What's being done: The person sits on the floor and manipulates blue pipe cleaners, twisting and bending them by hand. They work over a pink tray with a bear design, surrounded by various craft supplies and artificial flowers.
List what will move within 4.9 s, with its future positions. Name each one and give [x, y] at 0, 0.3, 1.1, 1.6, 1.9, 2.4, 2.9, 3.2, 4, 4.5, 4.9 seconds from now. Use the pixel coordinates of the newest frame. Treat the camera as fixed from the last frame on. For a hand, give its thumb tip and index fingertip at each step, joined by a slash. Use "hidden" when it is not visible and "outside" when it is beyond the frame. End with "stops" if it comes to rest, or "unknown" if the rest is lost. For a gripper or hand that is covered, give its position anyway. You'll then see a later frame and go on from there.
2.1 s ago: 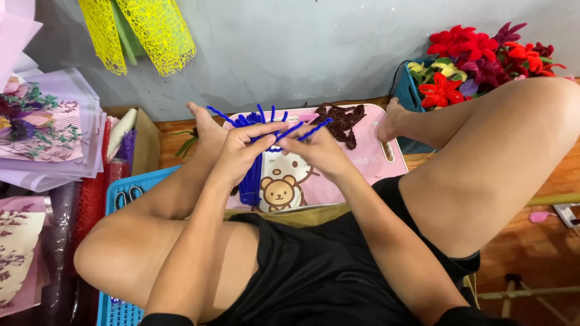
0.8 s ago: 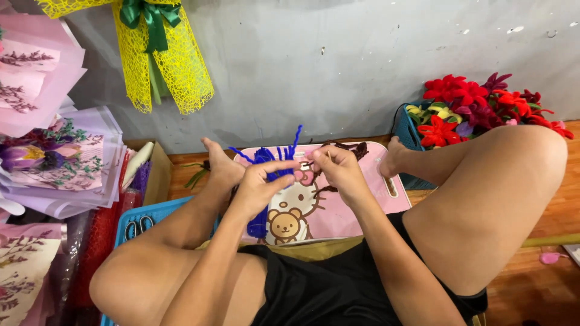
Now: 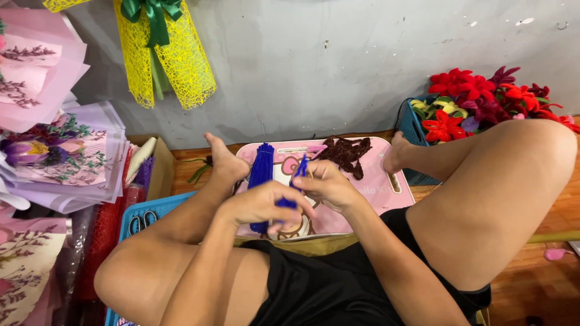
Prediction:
woven blue pipe cleaner petal: [295, 186] [291, 155] [284, 163] [284, 164] [281, 166] [282, 169] [278, 172] [277, 170] [297, 162] [291, 160] [280, 164]
left hand: [300, 216]/[311, 210] [282, 156]/[284, 143] [285, 158]/[285, 155] [287, 159]/[287, 157] [293, 161]/[292, 159] [279, 150]/[289, 152] [269, 145]/[292, 157] [264, 147]/[286, 159] [287, 163]/[308, 160] [286, 157]/[315, 154] [300, 176]/[309, 155]
right hand: [294, 178]/[296, 181] [303, 156]/[301, 155] [299, 159]/[296, 160] [297, 162]/[292, 159] [304, 158]/[301, 153] [293, 173]/[291, 177] [285, 177]/[279, 186] [277, 181]/[274, 195] [352, 129]/[341, 132] [297, 169]/[299, 187] [317, 149]/[317, 164]

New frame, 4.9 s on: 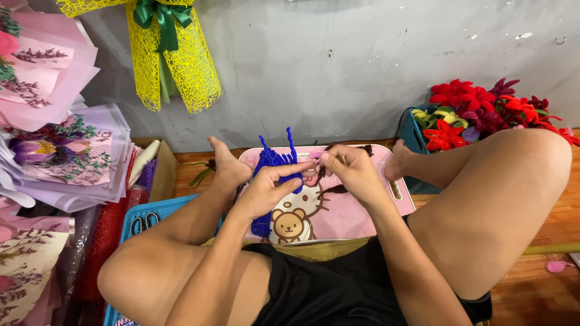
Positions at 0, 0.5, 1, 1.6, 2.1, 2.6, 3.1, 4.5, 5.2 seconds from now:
woven blue pipe cleaner petal: [284, 168] [287, 165] [276, 151] [297, 160] [282, 165] [296, 175] [297, 174] [293, 168] [285, 170]
left hand: [303, 179]/[312, 159] [298, 181]/[309, 163] [277, 157]/[286, 141] [304, 171]/[316, 156] [296, 172]/[306, 158] [307, 192]/[317, 178] [310, 191]/[321, 176] [297, 171]/[294, 145] [301, 164]/[300, 159]
right hand: [321, 154]/[320, 168] [324, 147]/[313, 152] [291, 184]/[286, 185] [306, 175]/[304, 184] [314, 168]/[310, 174] [309, 170]/[306, 163] [312, 164]/[313, 156] [310, 160]/[307, 167] [306, 162]/[306, 171]

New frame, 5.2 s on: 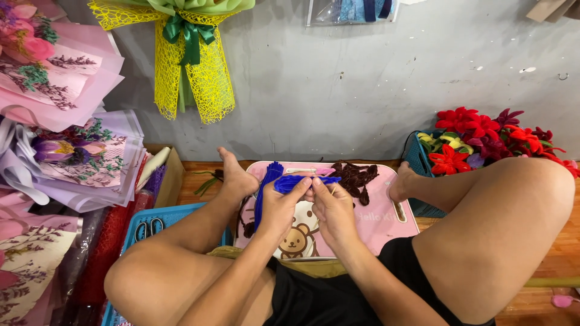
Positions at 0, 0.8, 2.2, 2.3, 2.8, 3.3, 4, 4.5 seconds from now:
woven blue pipe cleaner petal: [295, 184] [281, 177] [288, 184] [285, 184] [290, 179] [295, 183] [306, 194] [298, 190]
left hand: [311, 179]/[310, 174] [294, 171]/[294, 166] [306, 183]/[299, 184] [302, 180]/[295, 183] [304, 174]/[299, 176] [310, 182]/[306, 178] [307, 195]/[316, 190] [317, 189]/[313, 186]
right hand: [315, 178]/[314, 186] [305, 192]/[299, 192] [309, 188]/[311, 189] [303, 192]/[304, 191] [302, 188]/[303, 189] [320, 183]/[317, 185] [315, 191]/[312, 191] [313, 186]/[315, 188]

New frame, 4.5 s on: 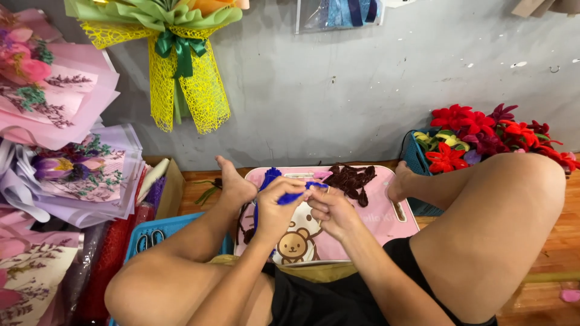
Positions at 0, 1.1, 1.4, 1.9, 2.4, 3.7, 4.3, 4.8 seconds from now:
woven blue pipe cleaner petal: [294, 195] [292, 190] [288, 188] [276, 180] [274, 179] [288, 192] [295, 199] [310, 194]
bundle of blue pipe cleaners: [264, 204] [264, 204] [264, 204] [264, 204] [264, 204] [264, 204] [264, 204] [290, 206]
left hand: [311, 193]/[307, 191] [306, 185]/[304, 181] [303, 186]/[299, 181] [290, 178]/[278, 170] [285, 176]/[272, 167] [298, 179]/[299, 175] [290, 182]/[286, 176] [279, 217]/[283, 213]
right hand: [308, 190]/[311, 192] [311, 186]/[309, 190] [310, 183]/[307, 195] [304, 194]/[305, 214] [295, 203]/[294, 214] [290, 201]/[293, 212] [296, 207]/[303, 216] [314, 214]/[318, 218]

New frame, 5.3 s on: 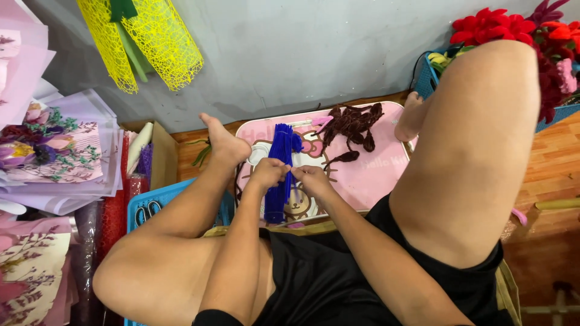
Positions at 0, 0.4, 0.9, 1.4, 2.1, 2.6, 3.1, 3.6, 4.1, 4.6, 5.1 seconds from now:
bundle of blue pipe cleaners: [279, 172] [277, 172] [275, 174] [247, 226] stops
few long blue pipe cleaners: [292, 177] [293, 179] [294, 187] [258, 179] [261, 217] [257, 221] [259, 225] [203, 177] [284, 165] [273, 158] [280, 164]
left hand: [291, 166]/[288, 170] [289, 169]/[284, 167] [205, 115]/[226, 133] [209, 127]/[225, 123] [285, 133]/[299, 137] [284, 136]/[298, 145] [288, 143]/[296, 159] [115, 148]/[124, 149] [279, 141]/[285, 157] [262, 133]/[275, 144] [281, 143]/[294, 164]
right hand: [289, 168]/[289, 174] [290, 168]/[290, 178] [288, 187]/[293, 192] [278, 203]/[281, 207] [299, 134]/[297, 124] [290, 135]/[286, 129] [289, 141]/[290, 141] [251, 187]/[258, 208] [290, 153]/[291, 171] [285, 153]/[279, 143] [291, 142]/[289, 141]

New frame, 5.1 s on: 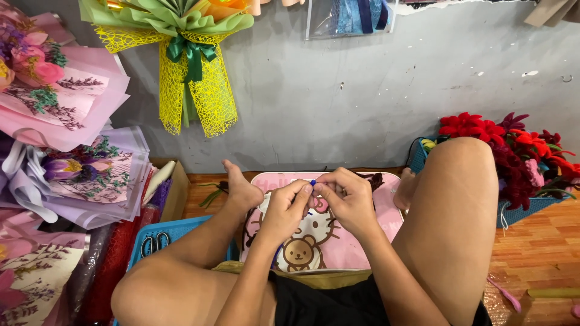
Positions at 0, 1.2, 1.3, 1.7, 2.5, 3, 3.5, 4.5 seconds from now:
few long blue pipe cleaners: [304, 201] [296, 201] [300, 200] [303, 187] [315, 209] [318, 208] [288, 203] [298, 196]
left hand: [308, 184]/[316, 203] [264, 178]/[270, 181] [267, 180]/[274, 182] [311, 194]/[296, 160] [315, 205]/[315, 219] [318, 206]/[317, 221] [280, 169]/[289, 178] [286, 173]/[297, 173]
right hand: [316, 185]/[314, 183] [305, 199]/[304, 200] [309, 198]/[310, 200] [317, 191]/[319, 193] [318, 208]/[324, 213] [321, 205]/[330, 213] [303, 202]/[294, 203] [315, 194]/[314, 189]

